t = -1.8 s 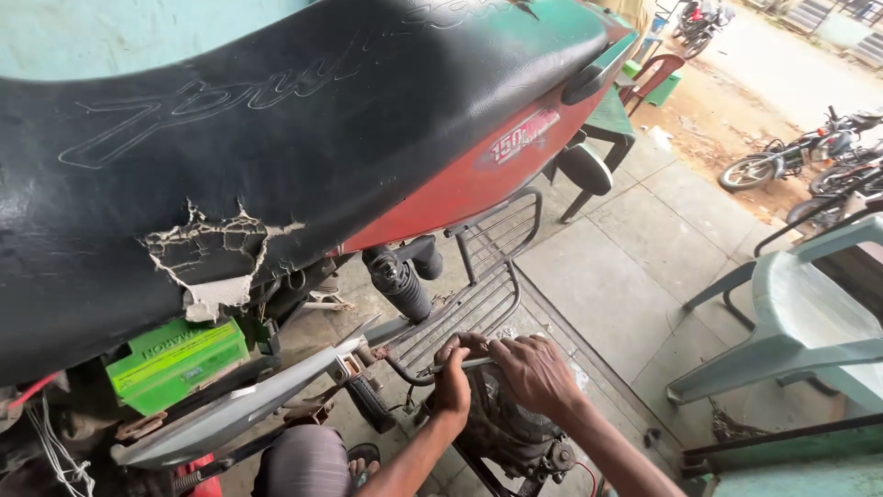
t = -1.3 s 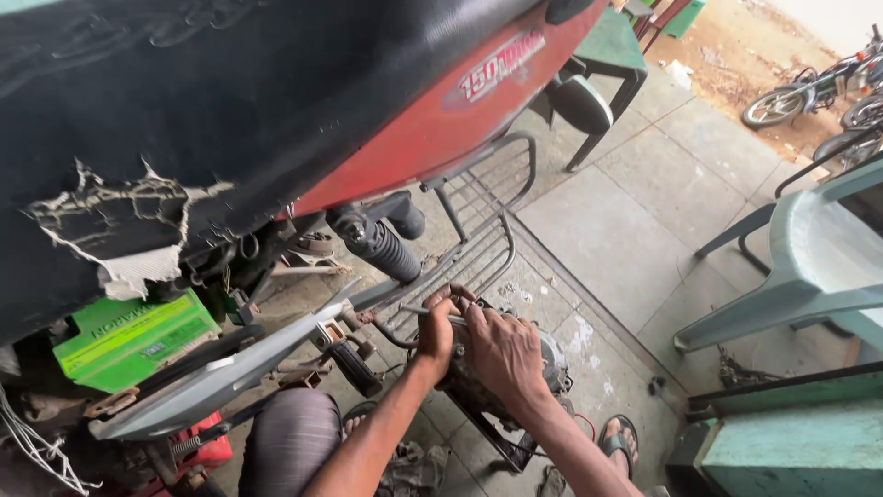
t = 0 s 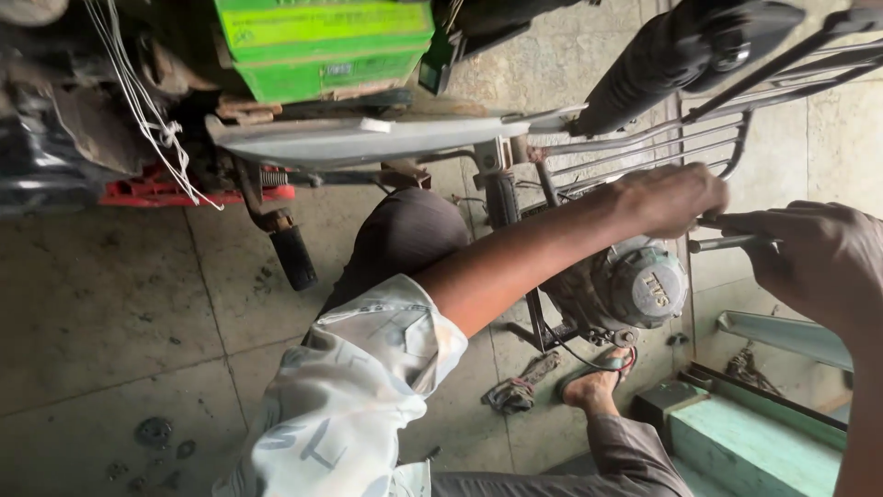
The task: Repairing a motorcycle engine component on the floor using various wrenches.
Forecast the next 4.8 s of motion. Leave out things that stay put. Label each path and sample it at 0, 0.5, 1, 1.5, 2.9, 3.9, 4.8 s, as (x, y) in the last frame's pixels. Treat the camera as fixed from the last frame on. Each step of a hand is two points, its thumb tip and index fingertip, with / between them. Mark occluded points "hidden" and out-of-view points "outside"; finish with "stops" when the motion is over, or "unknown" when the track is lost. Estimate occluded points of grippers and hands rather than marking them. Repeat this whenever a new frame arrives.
metal T-handle socket wrench: (745, 239) (706, 246) (697, 239) (696, 235) (677, 233) (697, 215) (730, 261)
left hand: (692, 201)/(701, 198) (691, 212)/(687, 211) (672, 216)/(684, 201) (663, 211)/(671, 204) (635, 254)/(629, 234) (688, 216)/(677, 228) (661, 258)/(674, 251)
right hand: (749, 243)/(727, 226) (695, 243)/(679, 233) (695, 246)/(680, 232) (673, 236)/(687, 244) (680, 231)/(720, 236) (708, 210)/(720, 229) (727, 280)/(728, 281)

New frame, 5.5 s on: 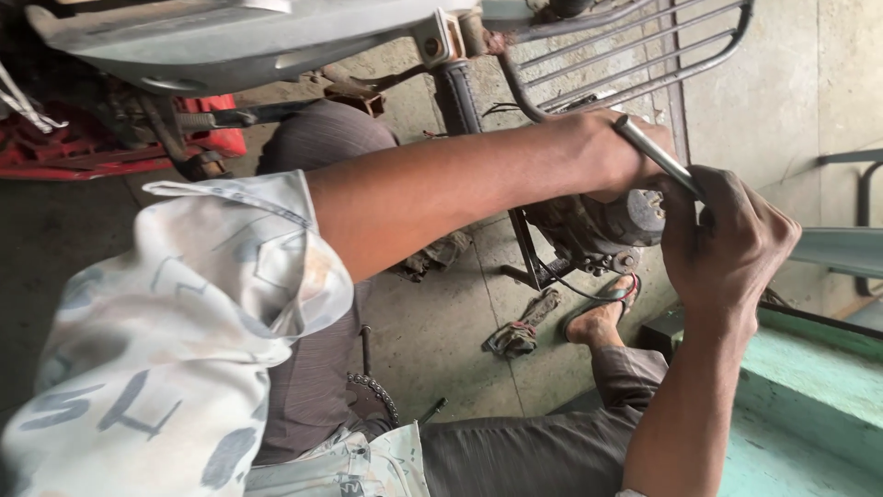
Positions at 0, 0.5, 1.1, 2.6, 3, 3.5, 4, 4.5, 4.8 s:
metal T-handle socket wrench: (683, 177) (687, 177) (675, 185) (675, 121) (610, 118) (604, 108) (615, 121) (589, 158) (600, 181)
left hand: (616, 190)/(631, 183) (615, 186)/(633, 181) (642, 193)/(620, 193) (639, 190)/(617, 183) (597, 162)/(581, 164) (592, 146)/(578, 140) (575, 169)/(582, 161) (589, 165)/(573, 168) (592, 186)/(604, 168)
right hand: (666, 175)/(686, 188) (685, 184)/(699, 191) (674, 184)/(687, 197) (684, 127)/(690, 161) (628, 152)/(645, 142) (613, 95)/(591, 145) (669, 169)/(625, 109) (623, 139)/(634, 160) (658, 169)/(660, 171)

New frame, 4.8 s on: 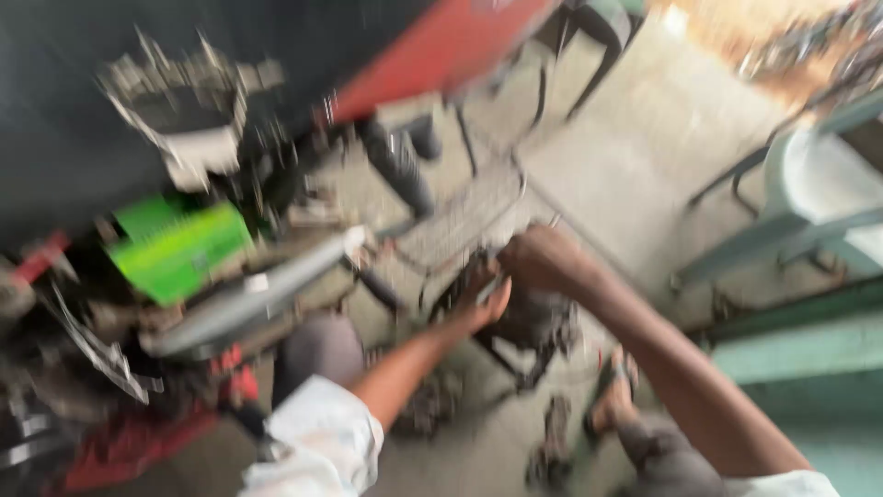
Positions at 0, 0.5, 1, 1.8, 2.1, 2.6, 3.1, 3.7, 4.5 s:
metal T-handle socket wrench: (497, 283) (557, 286) (537, 288) (532, 282) (540, 266) (531, 267) (593, 299) (589, 303) (594, 321)
left hand: (501, 287)/(501, 272) (555, 306)/(543, 295) (539, 313)/(537, 303) (531, 311)/(526, 306) (537, 311)/(527, 307) (527, 295)/(521, 300) (582, 329)/(584, 314) (582, 322)/(577, 308) (582, 322)/(573, 324)
right hand: (517, 262)/(519, 263) (562, 299)/(557, 291) (537, 292)/(544, 292) (538, 292)/(545, 294) (539, 276)/(553, 283) (541, 264)/(554, 272) (588, 297)/(606, 305) (586, 301)/(605, 309) (582, 316)/(601, 318)

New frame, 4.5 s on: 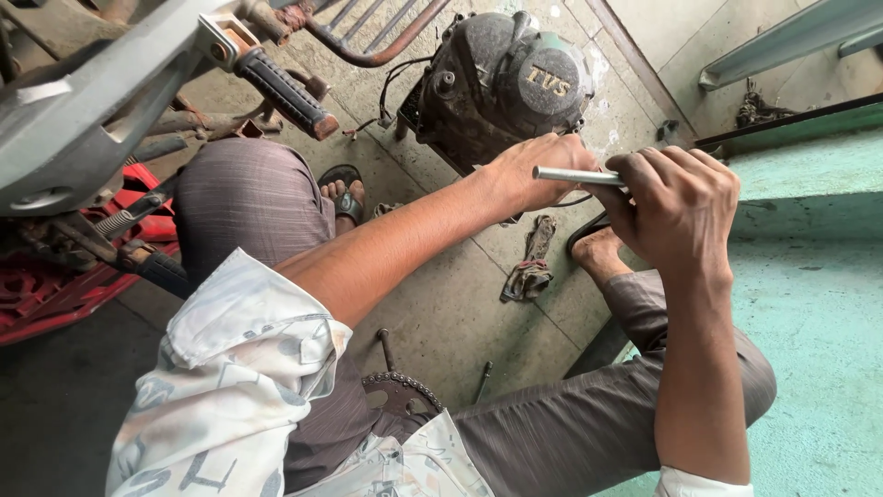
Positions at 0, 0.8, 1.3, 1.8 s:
metal T-handle socket wrench: (607, 178) (551, 121) (617, 119) (591, 123)
left hand: (589, 176)/(577, 178) (550, 168)/(549, 167) (590, 173)/(582, 174) (579, 171)/(590, 168)
right hand: (590, 174)/(617, 176) (553, 128)/(590, 140) (615, 126)/(633, 167) (593, 152)/(627, 143)

